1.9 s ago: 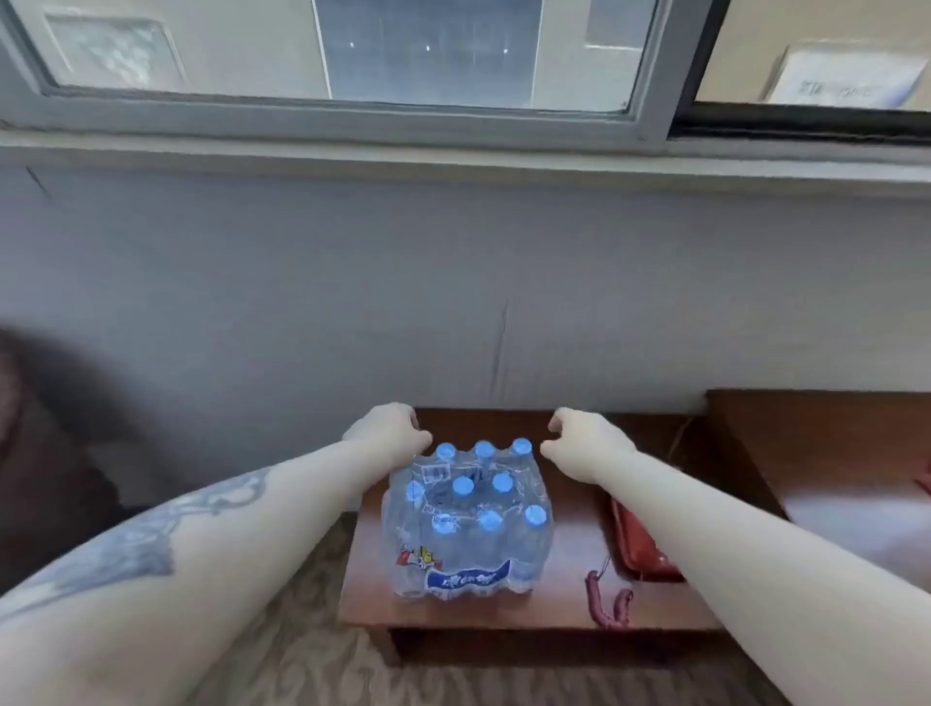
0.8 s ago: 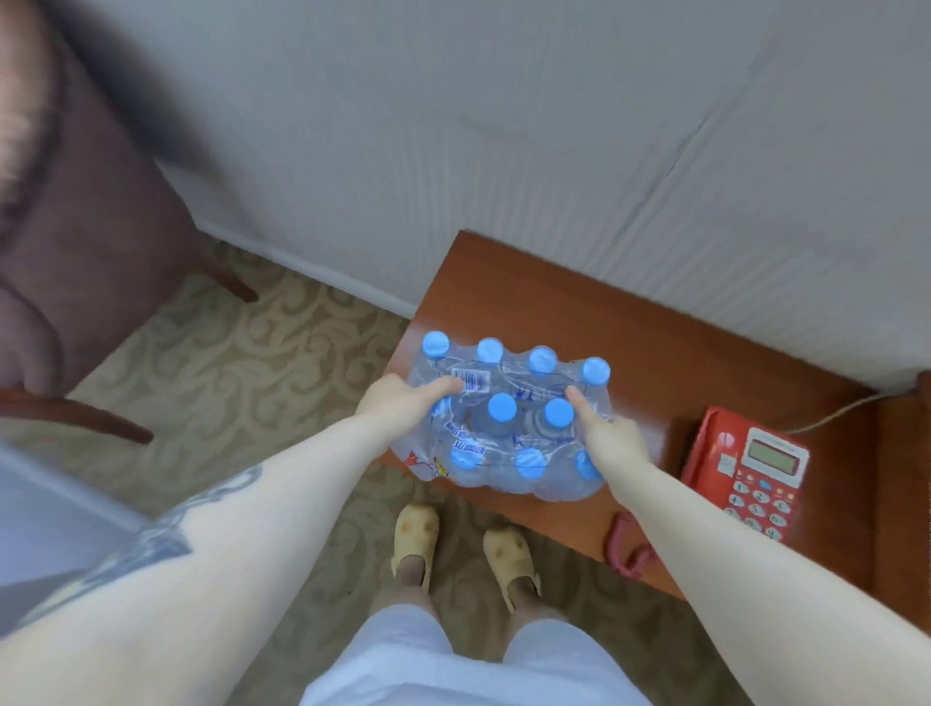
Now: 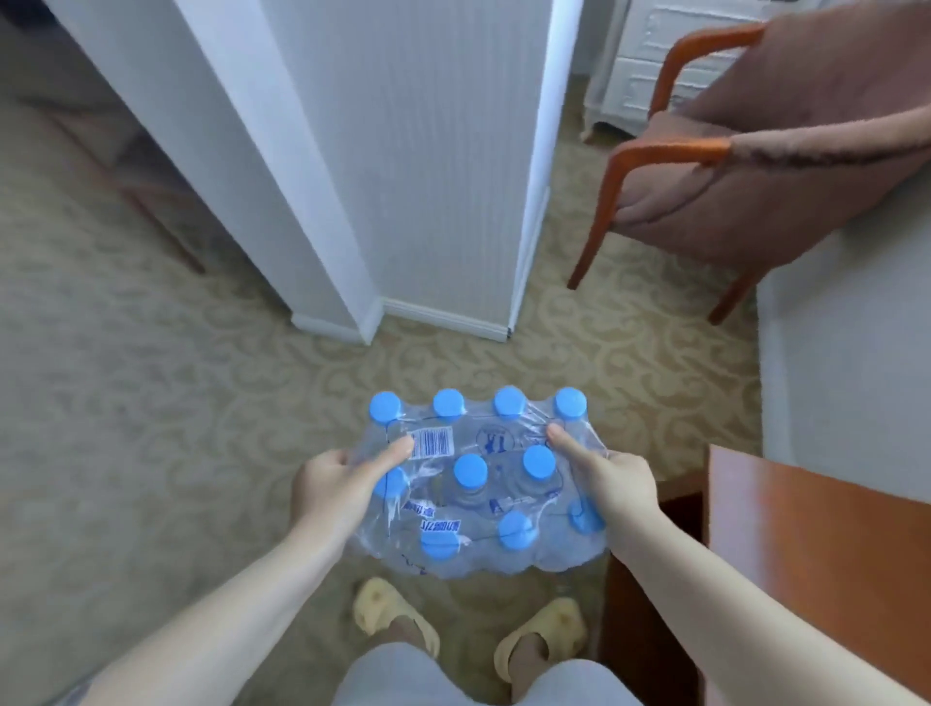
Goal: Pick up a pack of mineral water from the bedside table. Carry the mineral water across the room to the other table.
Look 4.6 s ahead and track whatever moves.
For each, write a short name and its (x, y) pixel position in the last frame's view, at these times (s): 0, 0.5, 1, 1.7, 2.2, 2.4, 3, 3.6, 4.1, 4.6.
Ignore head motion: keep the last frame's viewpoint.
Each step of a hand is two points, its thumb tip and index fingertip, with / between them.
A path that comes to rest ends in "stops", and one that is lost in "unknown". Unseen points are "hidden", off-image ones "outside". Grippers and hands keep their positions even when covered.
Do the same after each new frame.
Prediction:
shrink-wrapped pack of water bottles: (480, 483) (115, 426) outside outside outside outside outside outside outside outside
water bottle with blue cap: (471, 485) (120, 426) outside outside outside outside outside outside outside outside
water bottle with blue cap: (534, 479) (178, 388) (15, 258) outside outside outside outside outside outside outside
left hand: (407, 438)/(386, 472) outside outside outside outside outside outside outside outside outside
right hand: (538, 425)/(552, 466) (135, 336)/(201, 355) outside/(31, 225) outside outside outside outside outside outside outside

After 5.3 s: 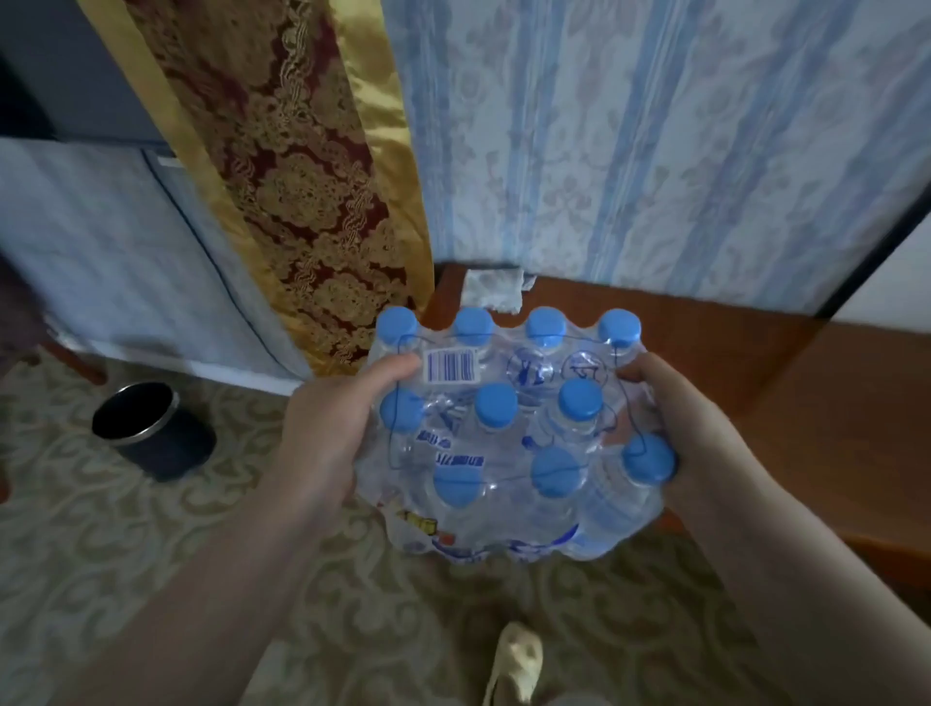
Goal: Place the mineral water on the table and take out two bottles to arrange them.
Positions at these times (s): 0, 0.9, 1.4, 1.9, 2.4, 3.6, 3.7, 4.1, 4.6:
shrink-wrapped pack of water bottles: (509, 437) (509, 316) (502, 327) (503, 336) stops
water bottle with blue cap: (495, 428) (490, 275) (500, 282) (499, 275) (502, 287) (494, 219) (494, 208) (497, 162) (549, 103)
water bottle with blue cap: (572, 424) (534, 274) (545, 284) (538, 279) (541, 287) (533, 227) (537, 215) (548, 162) (608, 94)
left hand: (431, 347)/(405, 377) (456, 222)/(448, 252) (459, 236)/(450, 274) (527, 252)/(513, 242) (516, 266)/(513, 244) (514, 179)/(493, 182) (513, 163)/(490, 166) (519, 99)/(493, 103) (587, 4)/(557, 1)
right hand: (608, 371)/(599, 385) (561, 245)/(565, 281) (564, 257)/(566, 293) (526, 260)/(547, 243) (521, 269)/(536, 241) (519, 194)/(545, 182) (521, 180)/(548, 166) (543, 107)/(571, 95) (589, 5)/outside

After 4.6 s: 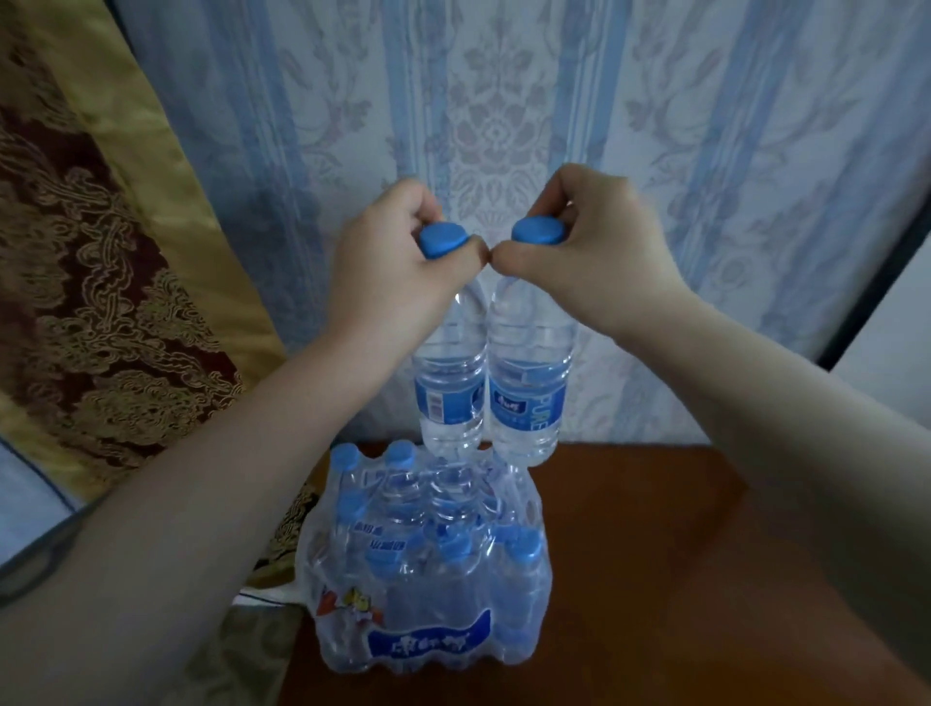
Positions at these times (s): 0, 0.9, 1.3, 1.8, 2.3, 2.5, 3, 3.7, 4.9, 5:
water bottle with blue cap: (449, 357) (614, 415) (644, 460) (705, 430) (682, 410) (680, 403) stops
water bottle with blue cap: (529, 357) (687, 410) (774, 464) (802, 425) (735, 406) (721, 403) (711, 401) stops
left hand: (478, 241)/(438, 239) (645, 343)/(614, 336) (675, 401)/(644, 394) (702, 386)/(674, 389) (683, 371)/(660, 369) (686, 366)/(659, 364) (688, 383)/(653, 368) (691, 391)/(659, 371) stops
right hand: (483, 252)/(535, 233) (666, 336)/(699, 332) (753, 396)/(779, 394) (775, 380)/(795, 375) (715, 371)/(733, 365) (705, 371)/(720, 366) (700, 383)/(720, 366) (699, 394)/(712, 367) stops

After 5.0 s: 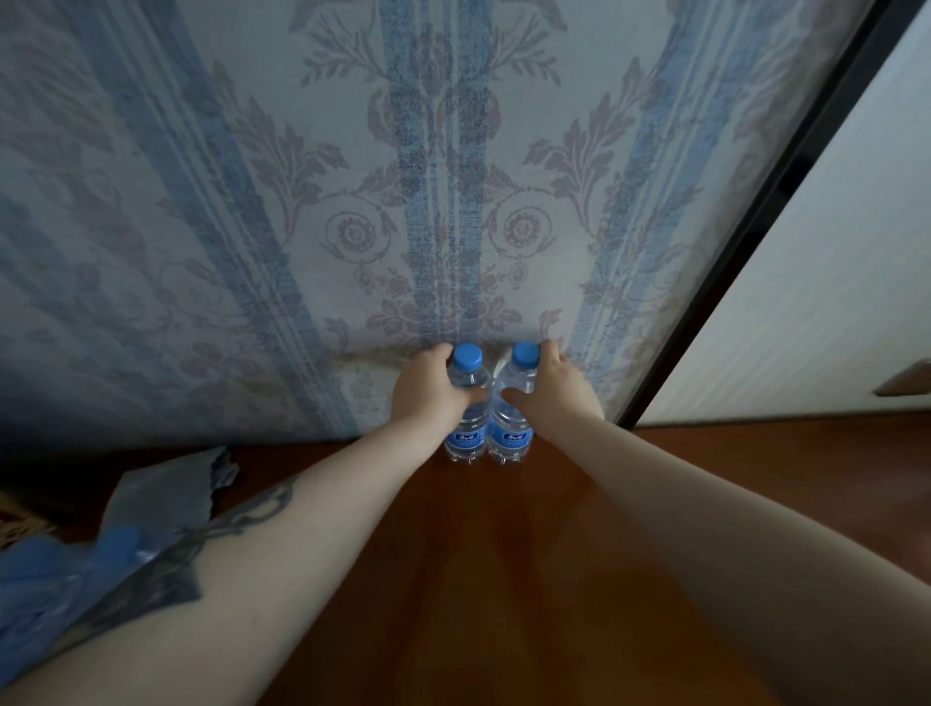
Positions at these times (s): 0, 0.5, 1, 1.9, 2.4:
left hand: (491, 390)/(464, 357) (487, 391)/(467, 358) (493, 401)/(459, 367) (490, 401)/(455, 367) (438, 476)/(410, 431)
right hand: (506, 390)/(538, 356) (507, 391)/(536, 351) (504, 389)/(542, 356) (507, 394)/(541, 362) (528, 456)/(553, 411)

